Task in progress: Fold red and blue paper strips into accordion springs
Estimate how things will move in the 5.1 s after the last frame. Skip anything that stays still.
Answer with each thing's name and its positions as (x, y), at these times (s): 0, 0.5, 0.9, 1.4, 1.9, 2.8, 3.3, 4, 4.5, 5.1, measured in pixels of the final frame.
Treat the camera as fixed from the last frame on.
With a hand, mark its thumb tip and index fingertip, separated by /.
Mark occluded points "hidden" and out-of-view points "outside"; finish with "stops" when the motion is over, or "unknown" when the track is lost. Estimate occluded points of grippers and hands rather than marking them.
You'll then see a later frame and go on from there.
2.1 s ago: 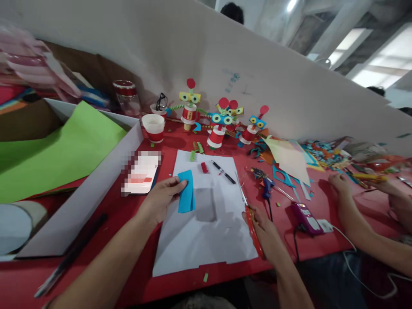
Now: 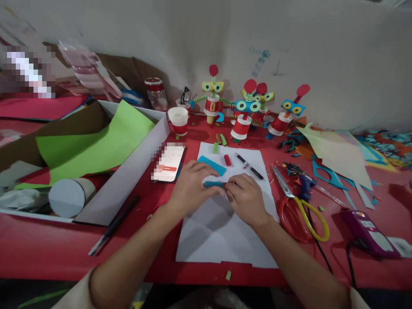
blue paper strip: (216, 185) (218, 189) (214, 190) (214, 191) (213, 190) (211, 191) (214, 191) (216, 192) stops
left hand: (215, 183)/(216, 177) (212, 190)/(212, 193) (205, 191)/(206, 194) (208, 193)/(207, 195) (205, 192)/(202, 195) (195, 189)/(203, 188) (197, 189)/(206, 192) (206, 192)/(213, 196) (206, 191)/(211, 188) (204, 194)/(214, 190)
right hand: (227, 187)/(220, 188) (224, 192)/(223, 194) (222, 195)/(219, 198) (220, 195)/(220, 198) (222, 195)/(226, 200) (228, 195)/(218, 192) (234, 198)/(216, 198) (222, 196)/(221, 198) (222, 195)/(219, 188) (225, 190)/(216, 189)

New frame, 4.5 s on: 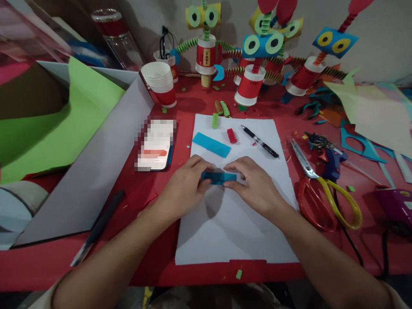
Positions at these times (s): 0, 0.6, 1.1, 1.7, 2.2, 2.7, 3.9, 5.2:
blue paper strip: (220, 177) (221, 180) (218, 180) (216, 180) (216, 180) (215, 181) (215, 183) (218, 166)
left hand: (206, 179)/(213, 174) (204, 182)/(217, 176) (204, 183)/(214, 180) (203, 181)/(206, 180) (196, 179)/(208, 181) (192, 188)/(201, 189) (206, 183)/(210, 183) (216, 165)/(217, 161)
right hand: (227, 182)/(223, 173) (230, 176)/(219, 176) (232, 181)/(221, 183) (229, 183)/(228, 185) (228, 179)/(218, 177) (239, 182)/(224, 180) (224, 182)/(220, 183) (224, 166)/(222, 162)

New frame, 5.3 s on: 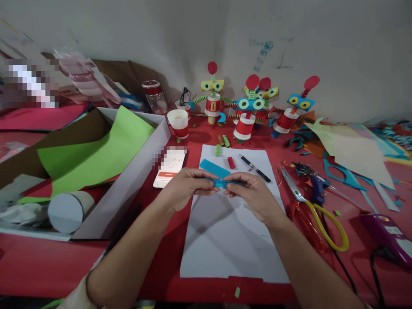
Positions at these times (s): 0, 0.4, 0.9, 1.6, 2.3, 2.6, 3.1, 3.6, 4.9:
blue paper strip: (220, 184) (222, 181) (220, 194) (219, 196) (222, 195) (226, 192) (230, 187) (230, 185) (231, 184)
left hand: (217, 183)/(218, 180) (215, 184)/(219, 182) (224, 198)/(222, 196) (224, 200)/(222, 202) (230, 201)/(229, 197) (229, 207)/(236, 196) (233, 204)/(233, 195) (232, 195)/(228, 194) (227, 198)/(229, 192)
right hand: (225, 184)/(223, 180) (232, 182)/(229, 180) (226, 193)/(222, 183) (231, 182)/(226, 178) (229, 178)/(230, 186) (232, 177)/(234, 185) (236, 173)/(236, 181) (238, 171)/(238, 178) (243, 170)/(244, 172)

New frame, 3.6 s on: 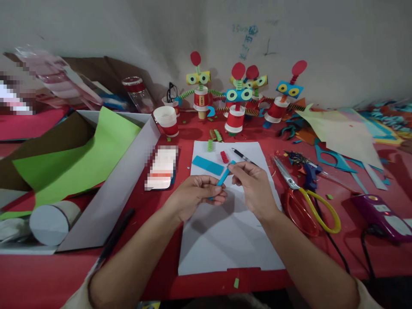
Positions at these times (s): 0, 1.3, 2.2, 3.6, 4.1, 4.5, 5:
blue paper strip: (208, 166) (208, 166) (208, 166) (208, 166) (194, 162) (218, 192) (215, 195)
left hand: (225, 189)/(221, 188) (221, 193)/(222, 187) (216, 186)/(216, 190) (181, 164)/(186, 151) (177, 158)/(177, 151) (211, 206)/(212, 205) (205, 200)/(206, 204)
right hand: (230, 165)/(230, 172) (235, 163)/(236, 165) (223, 174)/(228, 170) (220, 168)/(216, 162) (206, 164)/(203, 166) (221, 200)/(220, 204) (222, 197)/(223, 201)

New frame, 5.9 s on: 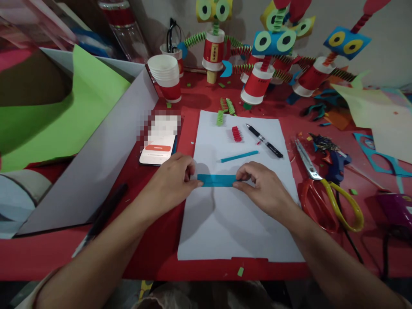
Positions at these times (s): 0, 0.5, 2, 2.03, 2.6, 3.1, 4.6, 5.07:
blue paper strip: (217, 180) (226, 181) (228, 183) (229, 184) (222, 183) (215, 182) (228, 161) (226, 160)
left hand: (200, 181)/(193, 180) (212, 187)/(219, 188) (207, 190)/(221, 186) (207, 190)/(221, 185) (211, 190)/(219, 188) (196, 187)/(204, 188) (226, 165)/(228, 168) (226, 165)/(231, 158)
right hand: (236, 182)/(238, 183) (240, 183)/(234, 184) (243, 184)/(229, 186) (243, 184)/(229, 186) (236, 201)/(225, 182) (233, 202)/(222, 182) (233, 163)/(235, 162) (239, 160)/(237, 156)

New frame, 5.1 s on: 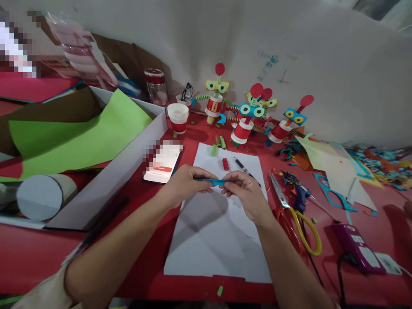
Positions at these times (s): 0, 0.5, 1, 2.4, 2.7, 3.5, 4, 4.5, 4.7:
blue paper strip: (226, 182) (226, 182) (226, 182) (226, 182) (226, 182) (226, 182) (226, 182) (232, 167) (228, 163)
blue paper strip: (216, 182) (223, 179) (221, 181) (224, 179) (224, 180) (225, 183) (216, 170) (204, 157) (202, 161)
left hand: (215, 185)/(219, 181) (216, 179)/(219, 176) (218, 183)/(215, 180) (222, 185)/(220, 189) (224, 186)/(220, 189) (221, 195)/(224, 191) (215, 181)/(214, 180) (211, 172)/(210, 171) (212, 170)/(210, 170)
right hand: (225, 183)/(224, 180) (231, 180)/(229, 178) (227, 180)/(230, 173) (227, 176)/(227, 181) (227, 177)/(226, 181) (234, 172)/(232, 177) (242, 173)/(237, 172) (238, 177)/(237, 179) (230, 174)/(229, 174)

